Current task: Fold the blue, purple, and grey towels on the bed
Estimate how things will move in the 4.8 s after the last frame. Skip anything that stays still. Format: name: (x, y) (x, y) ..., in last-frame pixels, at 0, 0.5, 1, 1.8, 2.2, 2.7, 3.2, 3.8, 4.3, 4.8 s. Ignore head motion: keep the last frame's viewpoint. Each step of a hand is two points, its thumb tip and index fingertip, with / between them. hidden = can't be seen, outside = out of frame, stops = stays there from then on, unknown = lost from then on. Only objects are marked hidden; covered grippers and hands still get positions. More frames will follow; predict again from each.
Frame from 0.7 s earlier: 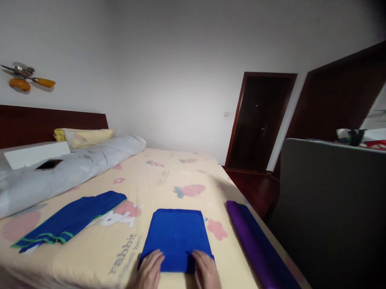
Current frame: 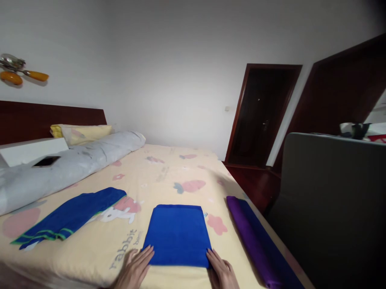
plain blue towel: (177, 235) (178, 237) (177, 240) (176, 239) (177, 238) (177, 244) (176, 241) (177, 241) (173, 239) (174, 235)
left hand: (147, 264)/(158, 252) (138, 262)/(152, 253) (139, 252)/(144, 242) (154, 264)/(164, 247) (137, 261)/(151, 249) (142, 251)/(144, 240) (166, 261)/(175, 244) (146, 257)/(158, 239) (140, 244)/(146, 236) (152, 236)/(157, 225)
right hand: (212, 269)/(205, 253) (212, 265)/(206, 256) (211, 250)/(210, 241) (202, 266)/(195, 247) (211, 264)/(202, 246) (210, 254)/(207, 244) (190, 257)/(181, 244) (211, 261)/(199, 240) (206, 240)/(201, 230) (197, 235)/(195, 222)

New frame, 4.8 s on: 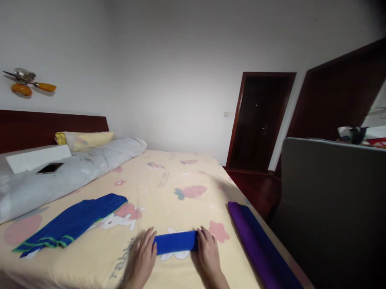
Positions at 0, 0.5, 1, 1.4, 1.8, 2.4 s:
plain blue towel: (176, 242) (176, 241) (176, 240) (175, 231) (193, 249) (216, 220)
left hand: (153, 243)/(158, 231) (160, 254)/(165, 235) (150, 254)/(156, 236) (153, 256)/(154, 245) (173, 280)/(178, 268) (167, 277)/(176, 269)
right hand: (199, 242)/(196, 229) (194, 250)/(189, 232) (206, 246)/(197, 230) (199, 213)/(192, 205) (194, 218)/(189, 211) (224, 191)/(220, 188)

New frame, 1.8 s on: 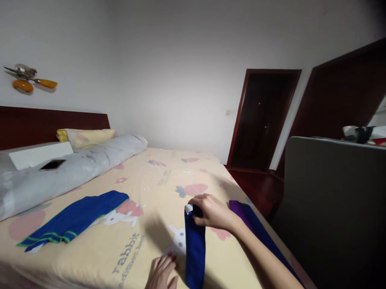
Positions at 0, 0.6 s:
plain blue towel: (195, 247) (218, 218)
right hand: (196, 216)/(190, 209) (226, 190)/(222, 186)

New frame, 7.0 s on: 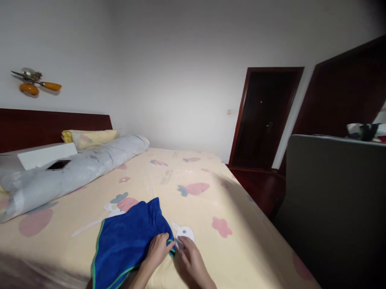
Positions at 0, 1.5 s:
left hand: (171, 241)/(169, 241) (169, 263)/(168, 271)
right hand: (183, 250)/(179, 241) (165, 228)/(163, 231)

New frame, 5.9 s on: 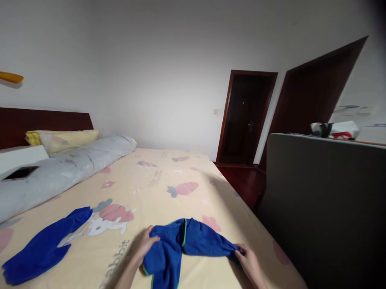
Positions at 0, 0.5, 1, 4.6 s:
blue towel with green trim: (180, 244) (171, 249) (173, 251) (179, 249)
left hand: (156, 238)/(157, 227) (132, 236)/(140, 225) (141, 238)/(137, 233) (122, 238)/(125, 232)
right hand: (236, 250)/(230, 248) (238, 236)/(233, 232) (221, 240)/(221, 237) (242, 238)/(242, 239)

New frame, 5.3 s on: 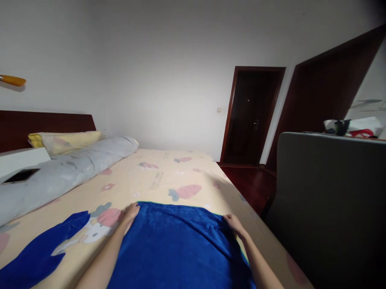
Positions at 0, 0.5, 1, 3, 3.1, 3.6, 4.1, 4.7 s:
right hand: (221, 213)/(223, 216) (218, 205)/(219, 202) (220, 215)/(220, 208) (212, 264)/(206, 256) (184, 265)/(180, 257) (224, 280)/(218, 268) unknown

